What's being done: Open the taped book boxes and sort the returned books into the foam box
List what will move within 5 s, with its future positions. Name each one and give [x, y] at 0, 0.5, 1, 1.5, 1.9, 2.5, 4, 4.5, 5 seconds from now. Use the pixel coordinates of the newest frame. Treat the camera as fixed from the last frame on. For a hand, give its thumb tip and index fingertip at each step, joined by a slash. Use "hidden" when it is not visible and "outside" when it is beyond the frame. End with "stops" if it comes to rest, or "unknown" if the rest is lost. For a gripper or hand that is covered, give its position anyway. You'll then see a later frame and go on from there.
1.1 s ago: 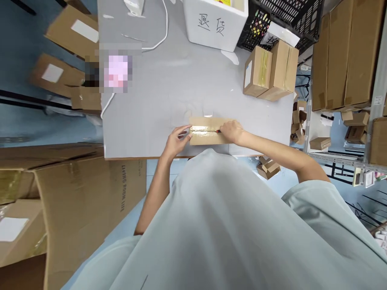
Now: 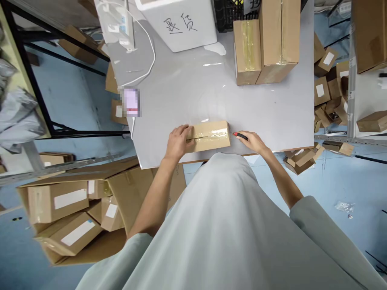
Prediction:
red and black utility knife: [241, 136] [237, 135] [238, 143] [234, 144] [235, 142] [238, 148] [236, 136] [239, 139] [218, 120]
left hand: [192, 140]/[194, 127] [195, 140]/[194, 127] [219, 138]/[221, 121] [222, 139]/[218, 124] [222, 139]/[218, 125] [222, 138]/[220, 127] [223, 142]/[215, 132] [217, 138]/[211, 128] [191, 143]/[193, 152]
right hand: [238, 137]/[235, 137] [231, 130]/[232, 135] [233, 136]/[232, 140] [229, 141]/[228, 143] [229, 138]/[229, 142] [231, 145]/[235, 151] [230, 136]/[232, 141] [232, 133]/[234, 139] [207, 119]/[213, 123]

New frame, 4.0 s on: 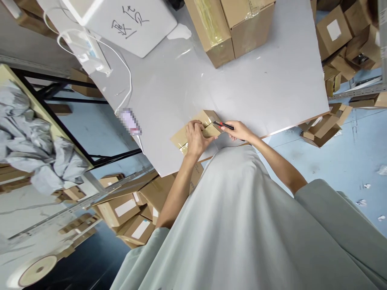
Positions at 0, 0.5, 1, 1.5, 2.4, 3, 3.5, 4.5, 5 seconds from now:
red and black utility knife: [226, 126] [231, 128] [201, 115] [215, 111] [221, 126] [221, 127] [228, 137] [226, 133] [227, 138]
left hand: [216, 136]/[204, 128] [207, 134]/[198, 125] [183, 147]/[191, 153] [200, 141]/[199, 134] [206, 133]/[197, 119] [205, 135]/[201, 122] [205, 134]/[201, 122] [220, 144]/[210, 134] [219, 143]/[212, 136]
right hand: [220, 128]/[225, 132] [221, 124]/[226, 130] [190, 117]/[198, 119] [205, 115]/[210, 117] [218, 129]/[220, 130] [217, 130]/[217, 131] [225, 140]/[223, 138] [223, 137]/[223, 136] [225, 142]/[225, 141]

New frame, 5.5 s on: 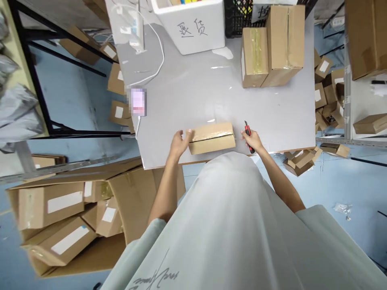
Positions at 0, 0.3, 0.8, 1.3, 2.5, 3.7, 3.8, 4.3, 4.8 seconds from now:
small brown cardboard box: [212, 138] [213, 135] [217, 125] [215, 126] [219, 133] [220, 132] [219, 132] [220, 133] [224, 132]
red and black utility knife: [249, 135] [241, 128] [246, 135] [242, 119] [220, 134] [209, 133] [208, 133] [255, 127] [249, 136]
left hand: [192, 130]/[190, 132] [191, 126]/[197, 135] [202, 135]/[199, 127] [195, 110]/[197, 111] [200, 140]/[199, 131] [202, 140]/[202, 132] [202, 141]/[202, 132] [202, 140]/[200, 133] [213, 136]/[211, 124]
right hand: [238, 129]/[241, 133] [233, 125]/[235, 127] [240, 134]/[239, 130] [237, 116]/[235, 115] [217, 136]/[218, 131] unknown

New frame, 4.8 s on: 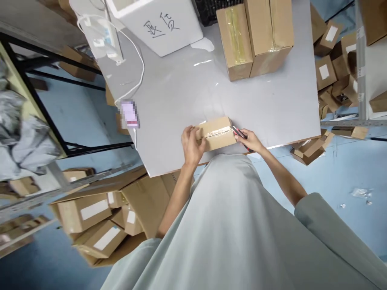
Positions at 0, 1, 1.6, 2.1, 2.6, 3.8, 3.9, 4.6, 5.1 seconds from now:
small brown cardboard box: [215, 134] [204, 135] [204, 136] [205, 136] [206, 135] [205, 138] [205, 138] [201, 138] [215, 128]
red and black utility knife: [241, 135] [234, 138] [230, 135] [235, 145] [234, 149] [233, 143] [233, 146] [233, 144] [249, 126]
left hand: [203, 140]/[199, 128] [211, 138]/[212, 121] [214, 138]/[211, 122] [214, 139]/[211, 125] [211, 139]/[214, 136] [218, 151]/[218, 140] [219, 151]/[218, 140] [189, 139]/[182, 129] [200, 142]/[200, 132]
right hand: [234, 136]/[237, 136] [229, 139]/[229, 133] [228, 138]/[224, 131] [233, 148]/[227, 142] [231, 151]/[227, 144] [232, 145]/[228, 140] [232, 147]/[229, 142] [226, 146]/[231, 148] [239, 127]/[247, 127]

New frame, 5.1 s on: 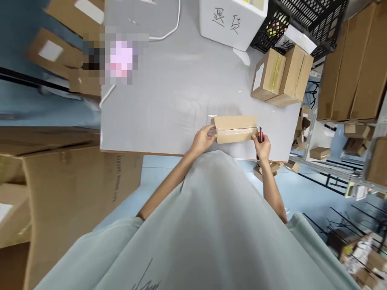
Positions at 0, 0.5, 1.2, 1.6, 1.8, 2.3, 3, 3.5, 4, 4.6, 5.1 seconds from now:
small brown cardboard box: [236, 129] [227, 125] [228, 127] [229, 127] [228, 127] [229, 128] [235, 129] [233, 127] [234, 124] [228, 130] [224, 127]
red and black utility knife: [260, 139] [191, 138] [198, 130] [199, 130] [199, 128] [205, 141] [244, 134] [260, 136] [256, 137] hidden hidden
left hand: [214, 135]/[215, 126] [204, 132]/[206, 137] [208, 133]/[208, 137] [210, 132]/[207, 138] [210, 132]/[206, 138] [213, 145]/[209, 149] [223, 141]/[225, 129] [214, 137]/[216, 132] [210, 134]/[211, 135] [198, 145]/[204, 147] [208, 145]/[207, 143]
right hand: [254, 136]/[257, 138] [206, 143]/[206, 130] [226, 144]/[223, 115] [225, 144]/[222, 115] [225, 144]/[222, 116] [224, 143]/[222, 115] [239, 136]/[241, 135] [254, 134]/[250, 138] [251, 140]/[253, 137] [247, 115]/[243, 112] [241, 110]/[240, 117]

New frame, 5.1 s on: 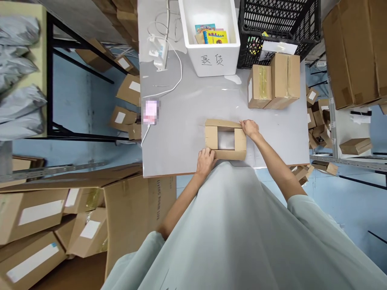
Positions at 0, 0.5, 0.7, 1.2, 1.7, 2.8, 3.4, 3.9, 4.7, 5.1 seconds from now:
small brown cardboard box: [226, 140] [225, 137] [225, 138] [225, 139] [224, 139] [230, 136] [225, 136] [223, 138] [294, 134] [300, 136]
book in translucent white sleeve: [226, 141] [226, 141] [226, 141] [226, 141] [226, 141] [229, 135] [259, 142] [247, 144] [304, 157] [303, 158]
left hand: [216, 158]/[215, 157] [223, 151]/[225, 147] [225, 150]/[227, 151] [211, 151]/[203, 138] [221, 147]/[213, 133] [225, 129]/[224, 131] [205, 138]/[199, 135] [208, 148]/[206, 147] [272, 132]/[269, 131] [269, 131]/[265, 127]
right hand: [240, 121]/[241, 127] [230, 142]/[229, 134] [229, 146]/[228, 145] [239, 151]/[246, 141] [240, 153]/[245, 137] [237, 144]/[231, 132] [258, 144]/[256, 144] [249, 145]/[246, 145] [309, 160]/[300, 155] [308, 161]/[297, 157]

